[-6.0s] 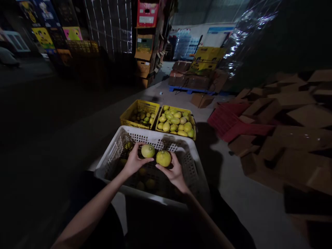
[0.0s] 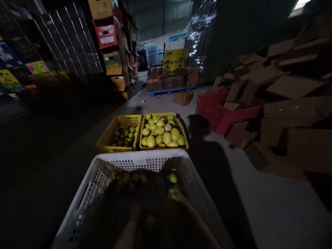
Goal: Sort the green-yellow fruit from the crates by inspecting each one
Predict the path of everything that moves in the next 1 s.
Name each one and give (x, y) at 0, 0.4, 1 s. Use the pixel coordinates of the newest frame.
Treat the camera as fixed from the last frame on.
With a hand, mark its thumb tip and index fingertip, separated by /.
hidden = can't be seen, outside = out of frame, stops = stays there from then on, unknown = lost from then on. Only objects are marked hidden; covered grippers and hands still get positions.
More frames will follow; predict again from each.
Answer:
large green-yellow fruit: (174, 194) (163, 199) (150, 212)
small yellow fruit: hidden (124, 185) (121, 192)
right hand: (174, 194)/(167, 191) (160, 188)/(160, 185) (148, 196)/(146, 195)

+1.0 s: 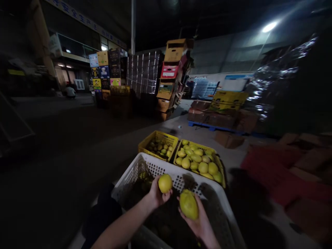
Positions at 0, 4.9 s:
small yellow fruit: (165, 183) (159, 188)
left hand: (160, 176)/(170, 182) (157, 178)/(161, 180)

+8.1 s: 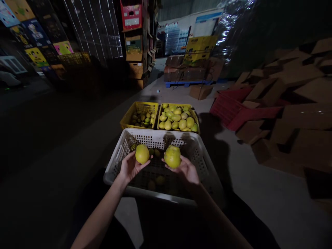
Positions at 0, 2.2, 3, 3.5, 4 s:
large green-yellow fruit: (173, 157) hidden (171, 113) stops

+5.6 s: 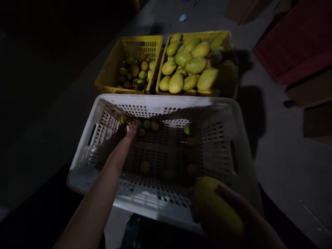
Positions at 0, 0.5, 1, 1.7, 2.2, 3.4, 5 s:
green oval fruit: (131, 124) (124, 135) (124, 191) (113, 219) (122, 188) (114, 182) outside
left hand: (137, 131)/(138, 124) (116, 129)/(129, 129) (136, 227)/(129, 168) outside/(117, 192) (102, 196)/(117, 169) (107, 176)/(114, 161) (108, 245)/(148, 239)
right hand: (215, 186)/(191, 200) (170, 228)/(174, 188) (156, 234)/(169, 180) outside/(167, 194) (161, 244)/(157, 191) (174, 196)/(160, 187) (191, 214)/(169, 199)

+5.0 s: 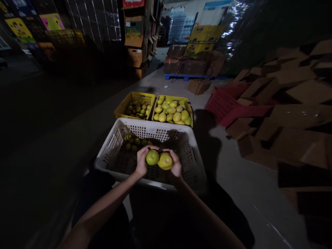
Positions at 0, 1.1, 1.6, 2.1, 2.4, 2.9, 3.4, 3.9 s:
plump yellow fruit: (165, 161) (169, 151) (160, 151) (160, 151) (163, 148) (167, 146) (162, 154) (166, 158)
green oval fruit: (152, 158) (141, 143) (136, 147) (143, 146) (145, 145) (150, 146) (148, 148) (145, 150)
left hand: (148, 147)/(157, 151) (136, 138)/(143, 137) (132, 143)/(141, 145) (138, 141)/(143, 144) (148, 152)/(141, 139) (152, 153)/(148, 138) (148, 144)/(150, 142) (142, 143)/(149, 145)
right hand: (170, 150)/(163, 152) (176, 143)/(166, 140) (165, 143)/(155, 148) (166, 144)/(157, 148) (158, 152)/(166, 143) (166, 151)/(170, 140) (168, 147)/(159, 151) (169, 144)/(159, 148)

